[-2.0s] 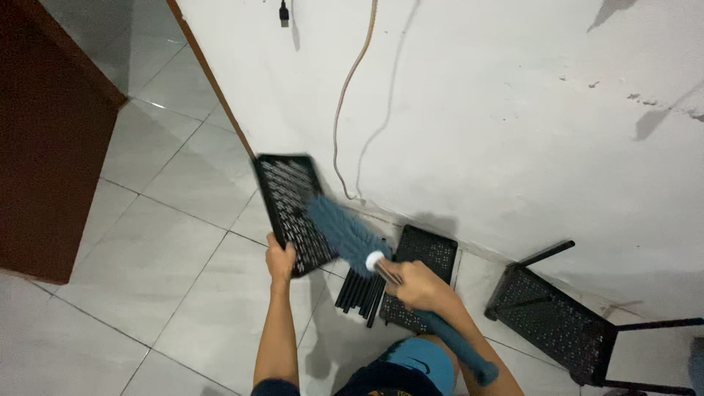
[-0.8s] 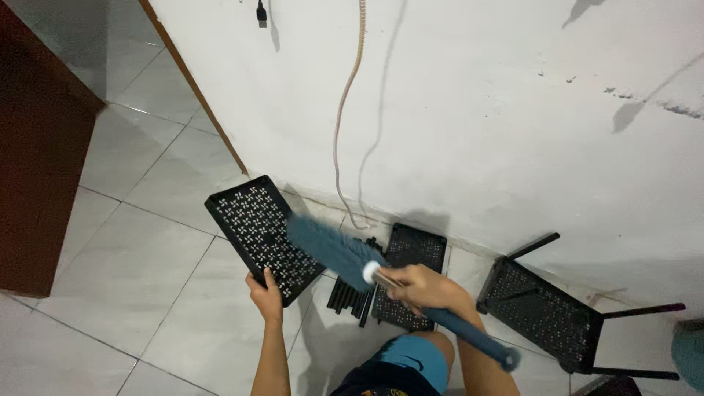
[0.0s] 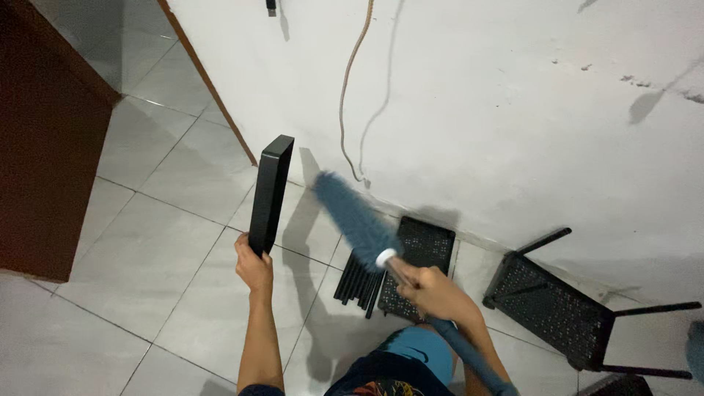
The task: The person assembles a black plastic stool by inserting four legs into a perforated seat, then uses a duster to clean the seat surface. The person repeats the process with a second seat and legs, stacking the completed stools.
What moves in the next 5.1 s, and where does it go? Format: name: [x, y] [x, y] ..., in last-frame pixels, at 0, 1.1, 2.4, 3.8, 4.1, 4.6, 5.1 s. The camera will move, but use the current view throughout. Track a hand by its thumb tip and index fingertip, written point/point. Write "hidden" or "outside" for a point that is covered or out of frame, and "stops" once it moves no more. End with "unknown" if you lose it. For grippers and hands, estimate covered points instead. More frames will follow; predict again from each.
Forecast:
blue microfiber duster: [386, 260] [380, 291] [372, 260] [437, 321] [441, 342] [460, 354] [440, 351]
black perforated plastic tray: [271, 196] [261, 218] [249, 251] outside outside outside outside
black perforated plastic tray: [419, 261] [419, 261] [419, 261] [419, 261] [419, 261] [419, 261] [407, 280]
left hand: [263, 252]/[248, 234] [258, 243]/[244, 240] [249, 279]/[225, 267] outside outside [373, 288]/[359, 276] [386, 294]/[381, 288]
right hand: [403, 292]/[394, 261] [398, 324]/[389, 297] [374, 281]/[376, 255] outside/[441, 382] outside/[446, 380] [462, 389]/[466, 370] [443, 389]/[448, 369]

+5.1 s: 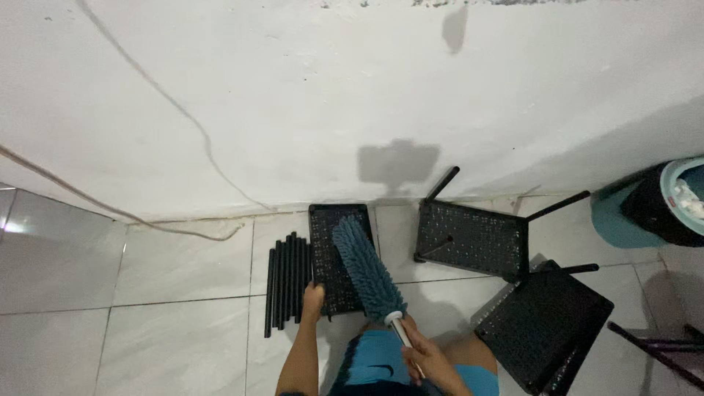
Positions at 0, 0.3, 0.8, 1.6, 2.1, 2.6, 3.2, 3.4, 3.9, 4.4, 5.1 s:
blue microfiber duster: [391, 314] [360, 305] [296, 290] [281, 282] [257, 285] [281, 326] [254, 249] [265, 273] [250, 256] [273, 339] [244, 300]
black perforated plastic tray: [338, 260] [299, 259] [219, 276] [209, 288] [183, 250] [106, 236] [173, 258] [165, 256] [139, 247] [69, 250] [201, 254]
left hand: [325, 280]/[320, 274] [283, 289]/[270, 272] [199, 316]/[185, 299] [190, 321]/[174, 307] [153, 286]/[154, 286] [109, 286]/[99, 288] [164, 284]/[151, 289] [164, 288]/[146, 290] [157, 298]/[129, 293] [122, 300]/[97, 311] [198, 294]/[174, 284]
right hand: [403, 349]/[404, 324] [377, 341]/[373, 312] [319, 319]/[312, 288] [306, 305]/[285, 277] [301, 311]/[281, 277] [336, 342]/[315, 322] [286, 279]/[276, 255] [301, 297]/[277, 263] [281, 295]/[263, 253] [312, 361]/[286, 339] [289, 323]/[266, 291]

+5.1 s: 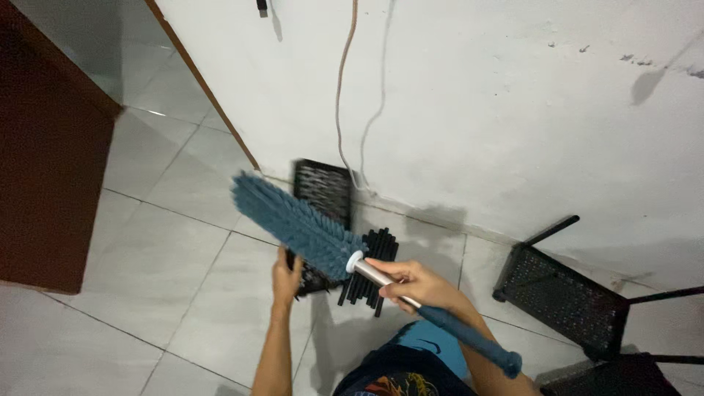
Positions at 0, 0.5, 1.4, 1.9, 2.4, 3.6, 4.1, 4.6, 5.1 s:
blue microfiber duster: [354, 262] [368, 268] [404, 304] [399, 250] [409, 271] [396, 332] [461, 332] outside outside
black perforated plastic tray: [320, 220] [328, 245] [331, 223] [325, 250] [321, 231] [305, 200] [307, 228] [453, 323] [525, 335]
left hand: [300, 253]/[286, 238] [296, 265]/[288, 248] [300, 254]/[294, 233] [296, 271]/[288, 251] [295, 273]/[298, 246] [292, 248]/[275, 237] [304, 255]/[286, 249] [425, 308]/[416, 302] [501, 328]/[489, 317]
right hand: [385, 294]/[370, 264] [385, 303]/[378, 271] [445, 329]/[415, 306] [421, 275]/[409, 253] [425, 309]/[414, 276] [423, 372]/[410, 332] [480, 377]/[476, 347] outside outside

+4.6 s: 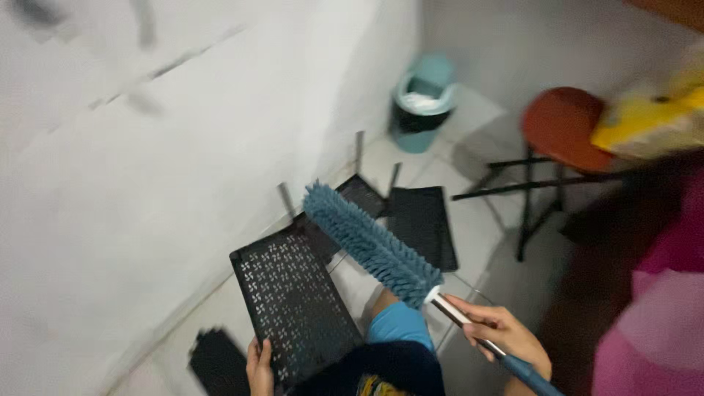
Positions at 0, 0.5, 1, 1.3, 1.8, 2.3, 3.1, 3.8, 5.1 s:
blue microfiber duster: [431, 294] [585, 183] [580, 160] [580, 166] stops
black perforated plastic tray: [418, 228] [418, 228] [418, 228] [418, 228] [417, 242] [424, 237] [277, 288] [267, 286] [267, 286]
black perforated plastic tray: [295, 308] [330, 255] [323, 270] [269, 307] [270, 301] [284, 285] hidden hidden hidden
black perforated plastic tray: hidden [446, 234] [446, 234] [446, 234] [446, 234] [446, 234] [446, 234] [428, 233] [503, 240]
black tray with four legs: [350, 209] [350, 209] [350, 209] [350, 209] [350, 209] [350, 209] [350, 209] [350, 209] [374, 254]
left hand: [266, 330]/[262, 332] [314, 273]/[307, 274] [301, 308]/[291, 298] [259, 339]/[241, 346] [256, 320]/[246, 321] [319, 292]/[318, 290] [288, 352]/[282, 349] [338, 274]/[322, 262] [335, 273]/[335, 269]
right hand: [466, 325]/[453, 299] [564, 210]/[578, 191] [542, 180]/[549, 172] [444, 230]/[450, 226] [433, 278]/[445, 277] [443, 282]/[438, 283] [329, 307]/[328, 289] [428, 274]/[431, 277] [490, 276]/[473, 283]

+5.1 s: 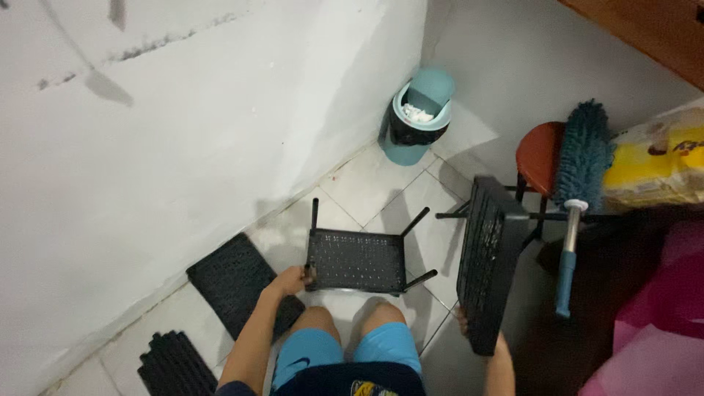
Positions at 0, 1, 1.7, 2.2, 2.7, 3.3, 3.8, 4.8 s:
black perforated plastic tray: [489, 264] [321, 217] [195, 297] [358, 227] [376, 231] stops
black tray with four legs: [355, 262] [348, 280] [348, 280] [348, 280] [348, 280] [348, 280] [348, 280] hidden
left hand: [313, 280]/[313, 275] [274, 240]/[284, 231] [141, 344]/[151, 328] [284, 237]/[289, 241] [311, 249]/[310, 251] [316, 250]/[314, 249] [318, 253]/[318, 250] [311, 207]/[311, 207]
right hand: [471, 297]/[454, 302] [410, 226]/[411, 231] [301, 242]/[307, 240] [435, 206]/[436, 208] [446, 217]/[446, 216] [444, 216]/[442, 215] [442, 213]/[443, 212] [333, 205]/[335, 197]

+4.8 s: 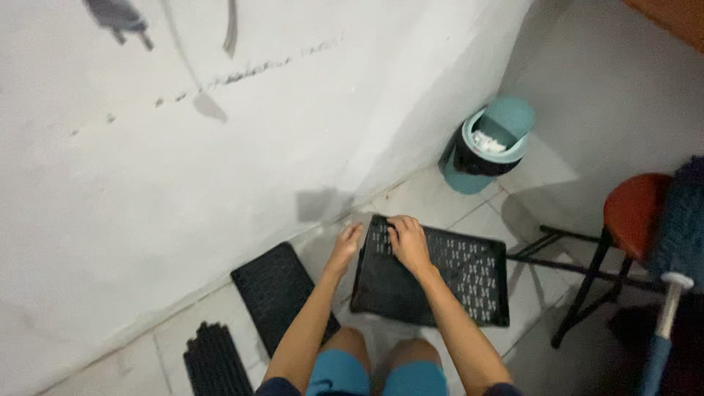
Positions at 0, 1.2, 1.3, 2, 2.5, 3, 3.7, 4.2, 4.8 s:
black perforated plastic tray: [431, 273] [432, 275] [432, 276] [422, 272] [408, 275] [414, 268] [415, 260] [420, 265] [412, 265]
left hand: [361, 227]/[360, 225] [368, 224]/[368, 228] [368, 222]/[366, 229] [479, 233]/[474, 231] [489, 239]/[478, 240] [494, 236]/[484, 234] [479, 305]/[477, 279] [495, 318]/[499, 286] [479, 326]/[500, 295]
right hand: [387, 231]/[389, 223] [374, 224]/[374, 226] [373, 224]/[373, 225] [492, 255]/[484, 239] [474, 256]/[472, 245] [489, 276]/[477, 280] [488, 291]/[467, 304] [476, 318]/[471, 314] [485, 301]/[474, 286]

